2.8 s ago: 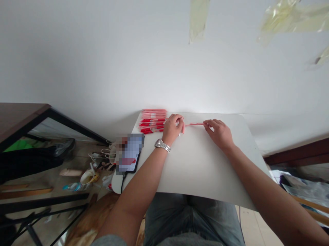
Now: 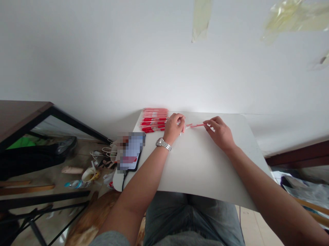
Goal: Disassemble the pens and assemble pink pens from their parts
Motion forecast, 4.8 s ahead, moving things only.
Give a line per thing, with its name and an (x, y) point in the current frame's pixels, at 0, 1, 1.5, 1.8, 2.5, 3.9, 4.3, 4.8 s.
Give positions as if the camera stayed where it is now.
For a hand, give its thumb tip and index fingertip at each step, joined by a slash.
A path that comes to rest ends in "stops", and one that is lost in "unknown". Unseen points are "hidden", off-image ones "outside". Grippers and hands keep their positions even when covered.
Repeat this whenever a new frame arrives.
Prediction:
left hand: (183, 119)/(185, 120) (182, 118)/(184, 119) (182, 119)/(184, 120) (181, 118)/(183, 120) (180, 118)/(178, 122) (178, 120)/(176, 125) stops
right hand: (206, 126)/(204, 124) (207, 124)/(206, 124) (205, 127)/(205, 127) (202, 129)/(204, 130) (202, 127)/(205, 130) (207, 122)/(206, 123) (199, 127)/(201, 125) (200, 127)/(202, 127)

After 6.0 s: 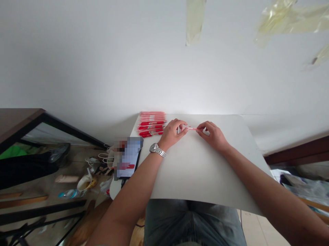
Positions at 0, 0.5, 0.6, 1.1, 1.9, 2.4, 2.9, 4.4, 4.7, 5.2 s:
left hand: (188, 129)/(187, 126) (187, 129)/(187, 129) (187, 129)/(187, 129) (185, 128)/(185, 127) (186, 132)/(185, 131) (185, 129)/(185, 128) (181, 124)/(182, 123) (184, 124)/(183, 123) (186, 125)/(185, 125) (188, 127)/(187, 127)

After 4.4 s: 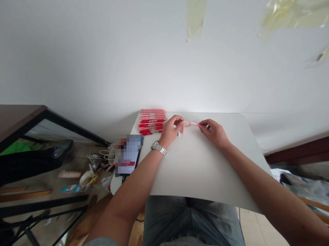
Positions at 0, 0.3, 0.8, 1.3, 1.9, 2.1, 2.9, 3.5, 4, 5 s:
thin pink pen plunger: (188, 126) (188, 126) (188, 126) (188, 126) (188, 126) (188, 126) (188, 126) (189, 128) (184, 122) (184, 120)
left hand: (184, 122)/(183, 121) (187, 123)/(185, 123) (189, 125)/(187, 125) (189, 125)/(189, 124) (184, 122)/(185, 122) (184, 122)/(185, 121) (188, 127)/(187, 126) (187, 128)/(187, 127) (184, 124)/(185, 123) (182, 121)/(183, 120)

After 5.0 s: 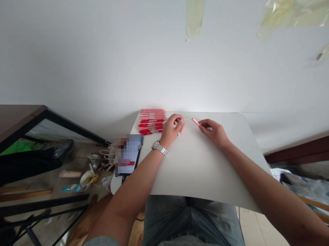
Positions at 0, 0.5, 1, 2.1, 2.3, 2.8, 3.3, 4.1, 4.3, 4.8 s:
pink pen barrel: (197, 123) (196, 124) (195, 125) (195, 126) (196, 123) (203, 120) (205, 118) stops
left hand: (182, 120)/(183, 120) (184, 121)/(185, 120) (186, 123)/(185, 122) (188, 124)/(189, 124) (186, 124)/(187, 123) (184, 122)/(185, 122) stops
right hand: (200, 127)/(199, 124) (200, 128)/(198, 126) (199, 128)/(197, 127) (199, 128)/(197, 127) (200, 127)/(198, 125) (202, 124)/(203, 123) (204, 125)/(209, 113) (205, 124)/(210, 115) stops

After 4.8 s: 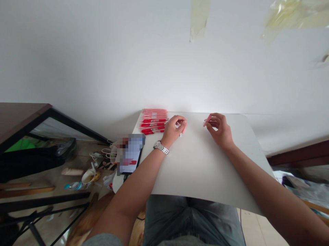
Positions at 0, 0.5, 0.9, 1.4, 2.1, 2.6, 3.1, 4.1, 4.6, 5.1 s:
white pen refill: (180, 134) (180, 134) (180, 134) (180, 134) (180, 134) (180, 134) (180, 134) (180, 134) (180, 131) (179, 124)
left hand: (185, 122)/(186, 122) (185, 122)/(186, 123) (185, 122)/(185, 122) (179, 120)/(180, 120) (180, 119)/(180, 120) (180, 119)/(180, 121) (180, 122)/(182, 122) (185, 124)/(183, 126) (180, 124)/(180, 124) (179, 125)/(178, 127)

